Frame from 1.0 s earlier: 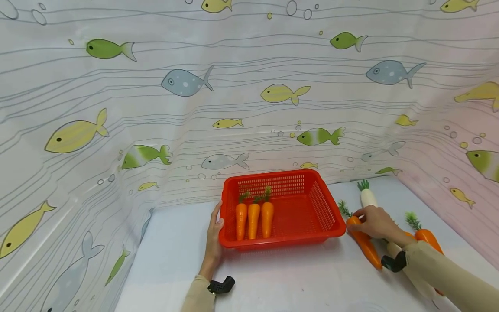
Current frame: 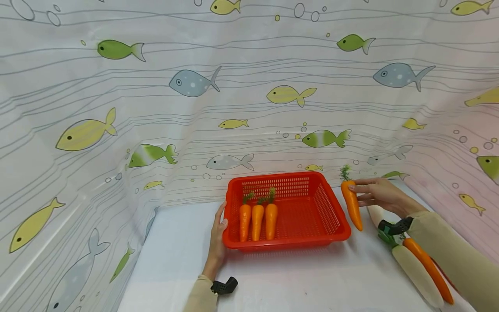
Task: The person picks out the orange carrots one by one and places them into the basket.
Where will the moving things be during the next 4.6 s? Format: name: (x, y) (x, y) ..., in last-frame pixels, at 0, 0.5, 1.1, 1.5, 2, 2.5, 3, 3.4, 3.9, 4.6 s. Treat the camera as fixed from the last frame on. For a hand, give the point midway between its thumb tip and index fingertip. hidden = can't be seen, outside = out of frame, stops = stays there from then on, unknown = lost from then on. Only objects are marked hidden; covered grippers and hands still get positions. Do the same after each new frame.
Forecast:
orange toy carrot: (352, 204) (333, 195) (308, 199) (294, 203) (290, 209) (285, 214) (285, 216) stops
right hand: (348, 185) (329, 177) (304, 183) (290, 188) (284, 195) (278, 203) (279, 206) (278, 208) (278, 208) (282, 208)

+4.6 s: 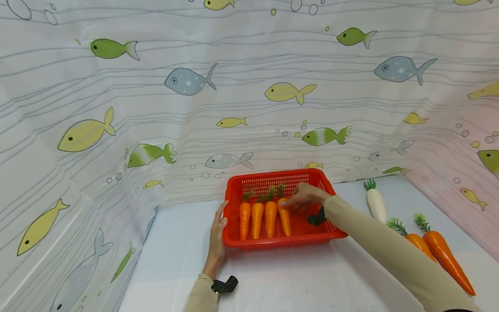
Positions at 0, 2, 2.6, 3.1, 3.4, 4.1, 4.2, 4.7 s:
orange toy carrot: (424, 248) (424, 248) (439, 269) (436, 264) (434, 262) (419, 238) (416, 232) (386, 213)
right hand: (282, 207) (406, 238) (408, 242) (406, 235) (405, 236) (398, 213) (396, 208) (372, 191)

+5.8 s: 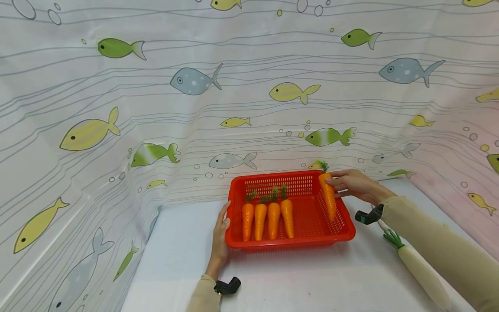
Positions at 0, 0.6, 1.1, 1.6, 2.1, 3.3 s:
orange toy carrot: (328, 195) (308, 201) (300, 212) (301, 213) (300, 216) (300, 218)
right hand: (322, 179) (302, 184) (293, 196) (292, 200) (294, 204) (291, 205)

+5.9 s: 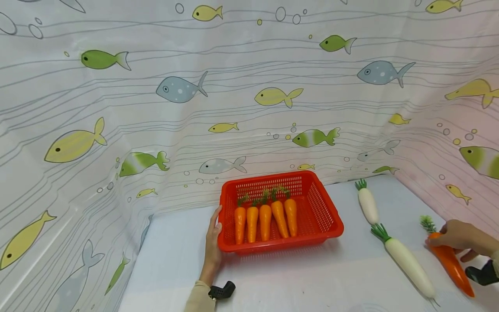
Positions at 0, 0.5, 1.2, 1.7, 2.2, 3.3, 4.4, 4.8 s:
orange toy carrot: hidden hidden (424, 245) (395, 225) (369, 213) (327, 201) (304, 210) (303, 212)

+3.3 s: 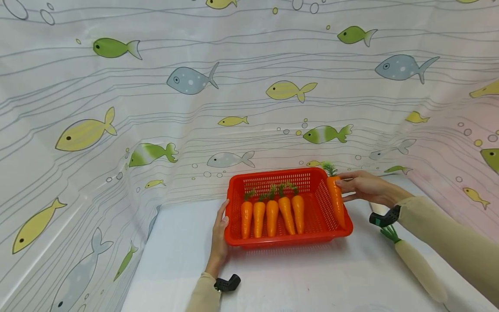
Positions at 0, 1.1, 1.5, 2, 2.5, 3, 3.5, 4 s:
orange toy carrot: (337, 200) (313, 208) (311, 210) (308, 213) (311, 214) stops
right hand: (329, 182) (307, 193) (305, 196) (303, 202) stops

